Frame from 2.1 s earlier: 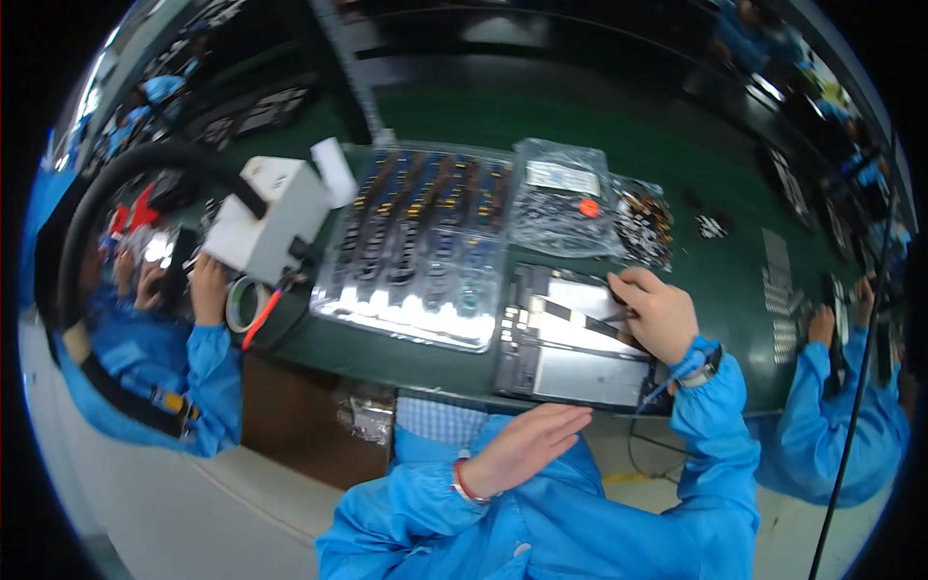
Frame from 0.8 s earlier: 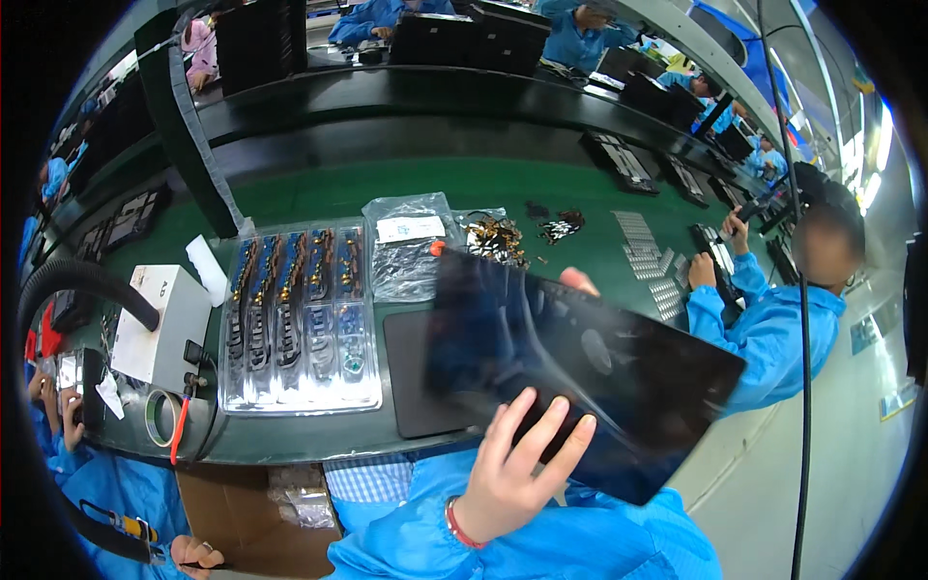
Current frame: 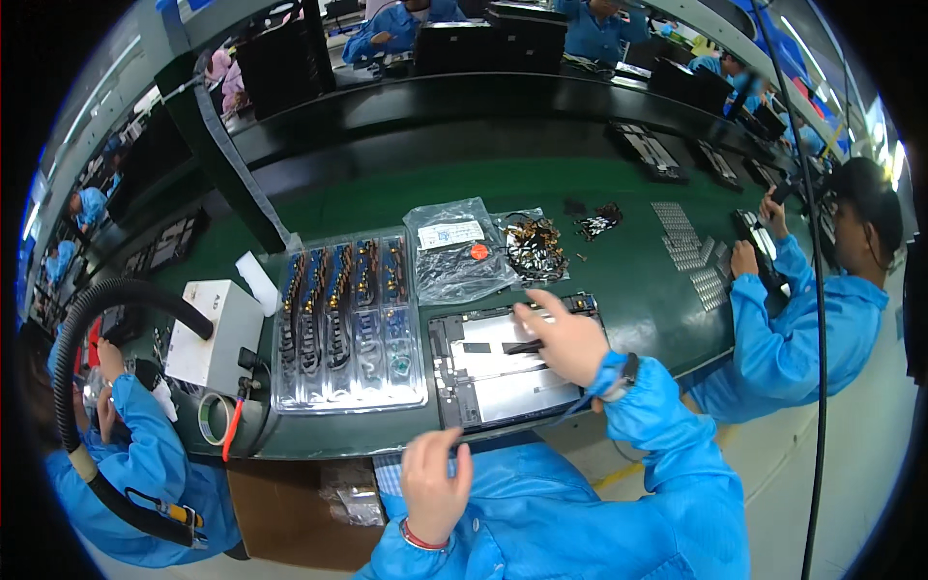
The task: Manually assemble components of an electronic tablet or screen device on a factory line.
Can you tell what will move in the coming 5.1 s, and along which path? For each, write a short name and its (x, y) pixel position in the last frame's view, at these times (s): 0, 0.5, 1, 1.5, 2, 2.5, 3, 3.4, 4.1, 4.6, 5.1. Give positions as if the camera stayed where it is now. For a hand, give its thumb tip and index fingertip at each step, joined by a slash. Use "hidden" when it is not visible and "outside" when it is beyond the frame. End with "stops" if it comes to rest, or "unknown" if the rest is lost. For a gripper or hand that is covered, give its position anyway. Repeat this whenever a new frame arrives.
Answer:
tablet screen assembly: (515, 362) (528, 370) (458, 137) (377, 167) (325, 176) stops
black tweezers: (523, 347) (629, 376) (564, 158) (512, 152) (461, 149) (636, 228) (636, 230) (576, 215) (603, 247) (592, 274) (591, 263)
flat black pad: (515, 422) (526, 427) (450, 185) hidden hidden hidden hidden hidden hidden hidden hidden
left hand: (473, 455)/(463, 428) (454, 445)/(433, 421) (402, 432)/(394, 410) (430, 427)/(428, 402) (444, 405)/(428, 371) (604, 517)/(618, 484) (554, 338)/(554, 307) (551, 328)/(545, 295) (548, 335)/(537, 298) (545, 334)/(535, 299) (569, 316)/(561, 277)
right hand: (550, 342)/(529, 302) (611, 379)/(613, 355) (535, 163)/(534, 167) (420, 161)/(428, 168) (455, 141)/(446, 150) (640, 215)/(622, 208) (611, 228)/(608, 225) (574, 219)/(578, 214) (593, 260)/(598, 261) (586, 277)/(584, 268) (598, 263)/(588, 250)

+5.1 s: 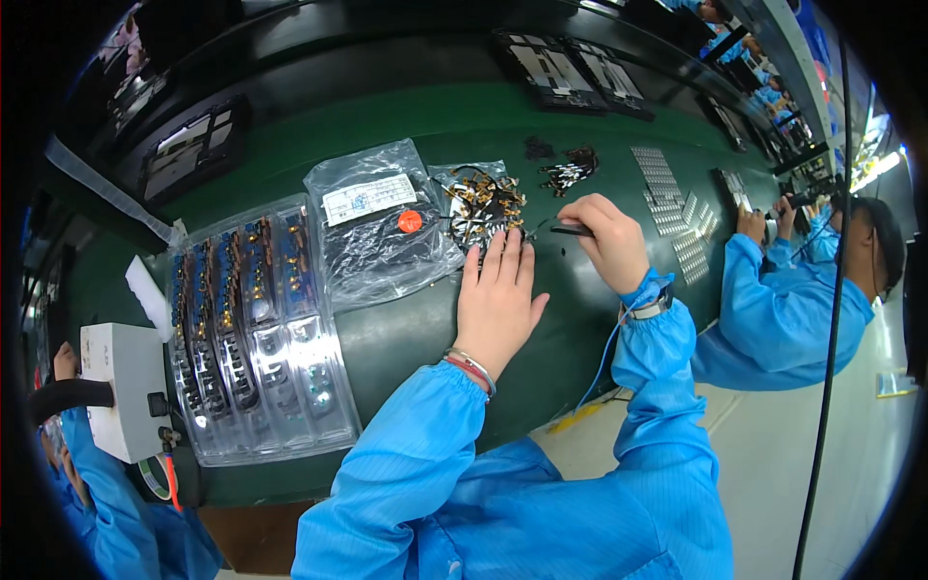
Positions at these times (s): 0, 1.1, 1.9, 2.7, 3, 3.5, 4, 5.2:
black tweezers: (571, 229) (597, 206) (588, 247) (569, 228) (568, 236) (585, 238) (597, 225) (609, 131)
small black flex cable: hidden hidden hidden hidden hidden (549, 234) (563, 234) (588, 156)
left hand: (538, 293)/(531, 245) (507, 284)/(505, 250) (534, 292)/(533, 257) (557, 286)/(545, 250) (555, 286)/(545, 249) (556, 286)/(544, 249) (559, 291)/(552, 255) (554, 290)/(549, 257)
right hand: (580, 229)/(570, 213) (573, 219)/(569, 207) (571, 254)/(573, 240) (549, 234)/(550, 221) (552, 240)/(550, 227) (568, 244)/(556, 227) (567, 230)/(567, 220) (592, 147)/(590, 144)

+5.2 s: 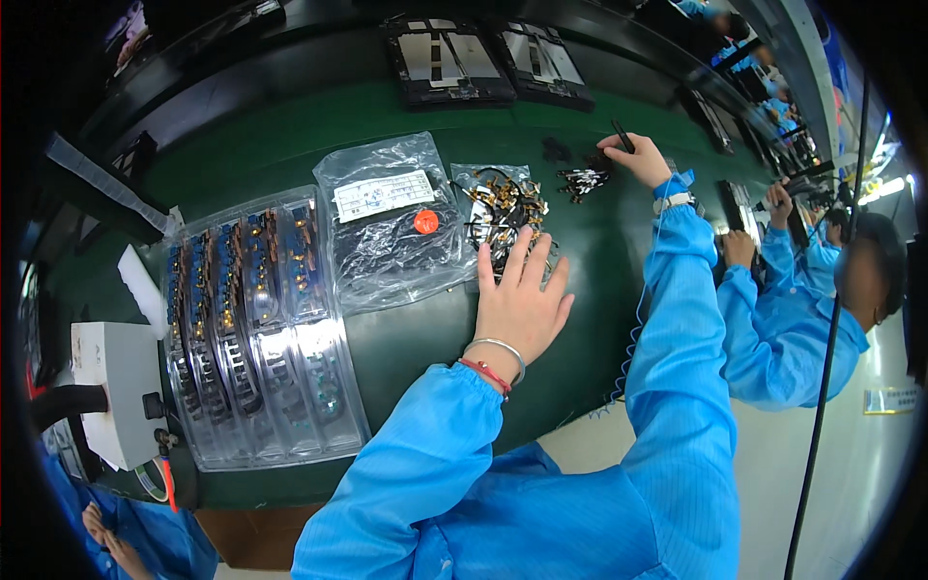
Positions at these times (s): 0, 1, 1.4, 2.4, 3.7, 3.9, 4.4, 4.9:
black tweezers: (622, 136) (576, 144) (585, 144) (588, 235) (555, 242) (559, 249) (568, 236) (598, 227)
left hand: (562, 297)/(560, 264) (559, 296)/(555, 268) (560, 297)/(557, 268) (553, 290)/(547, 245) (549, 290)/(536, 250) stops
right hand: (604, 152)/(602, 148) (572, 153)/(575, 144) (579, 154)/(579, 142) (569, 242)/(569, 225) (550, 244)/(545, 230) (550, 248)/(547, 236) (549, 236)/(544, 222) (563, 229)/(562, 216)

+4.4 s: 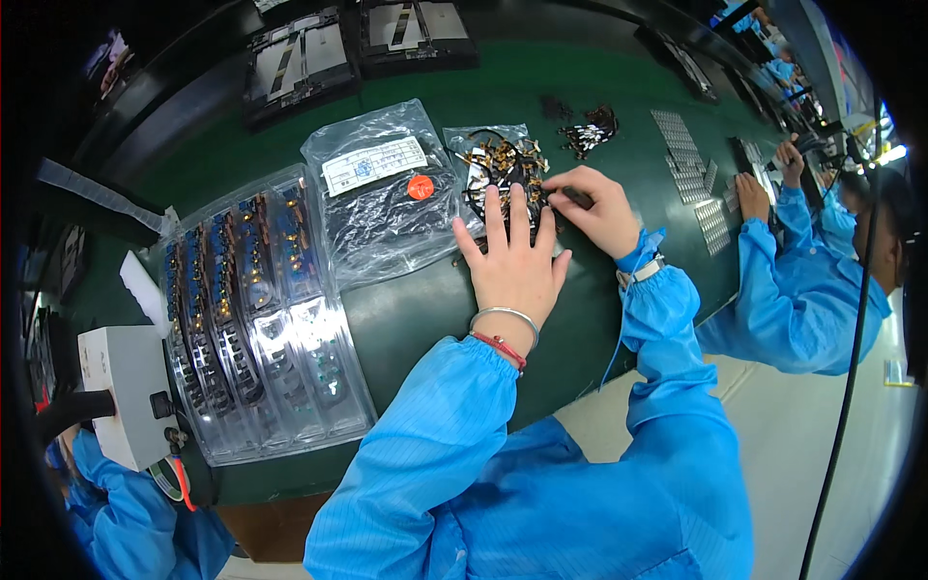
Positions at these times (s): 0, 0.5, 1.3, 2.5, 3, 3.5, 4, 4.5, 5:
black tweezers: (574, 196) (605, 183) (626, 95) (579, 109) (580, 105) (579, 110) (587, 132) (591, 181) (592, 181)
small black flex cable: (542, 196) (559, 199) (601, 117) hidden hidden hidden hidden hidden hidden
right hand: (554, 197)/(548, 183) (568, 188)/(565, 175) (605, 107)/(603, 102) (581, 114)/(583, 107) (580, 111)/(584, 103) (580, 114)/(580, 105) (586, 137)/(583, 128) (581, 187)/(581, 174) (577, 184)/(575, 173)

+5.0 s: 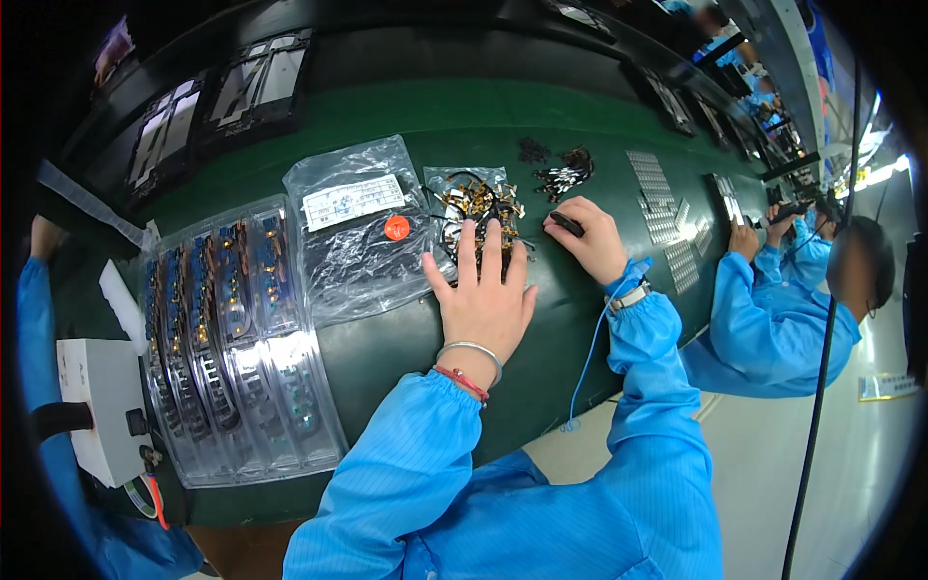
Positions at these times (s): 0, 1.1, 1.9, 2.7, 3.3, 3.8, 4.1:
black tweezers: (566, 223) (531, 248) (535, 227) (624, 138) (581, 142) (554, 149) (562, 152)
small black flex cable: hidden hidden (514, 219) (587, 162) (565, 171) hidden hidden
right hand: (550, 226)/(550, 215) (527, 243)/(520, 228) (533, 225)/(527, 212) (604, 145)/(598, 140) (568, 146)/(565, 133) (549, 159)/(550, 148) (555, 158)/(557, 147)

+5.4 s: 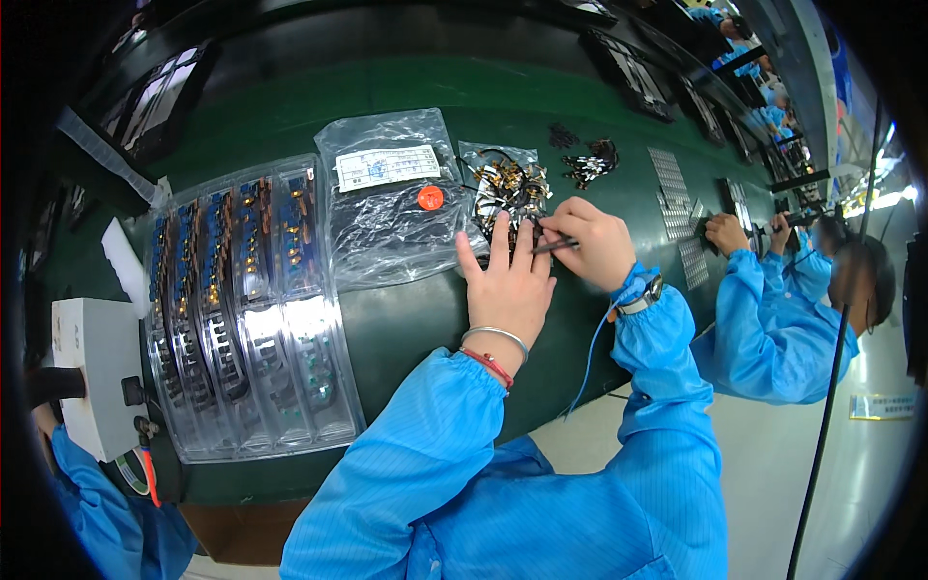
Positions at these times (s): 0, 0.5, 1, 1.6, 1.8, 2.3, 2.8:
black tweezers: (555, 245) (570, 222) (571, 219) (559, 214) (581, 217) (672, 168) (626, 124)
small black flex cable: hidden hidden hidden (538, 212) (545, 225) (610, 183) (616, 157)
right hand: (551, 239)/(546, 223) (559, 225)/(551, 209) (564, 223)/(560, 208) (548, 219)/(547, 203) (559, 225)/(559, 213) (636, 168)/(634, 160) (608, 137)/(606, 134)

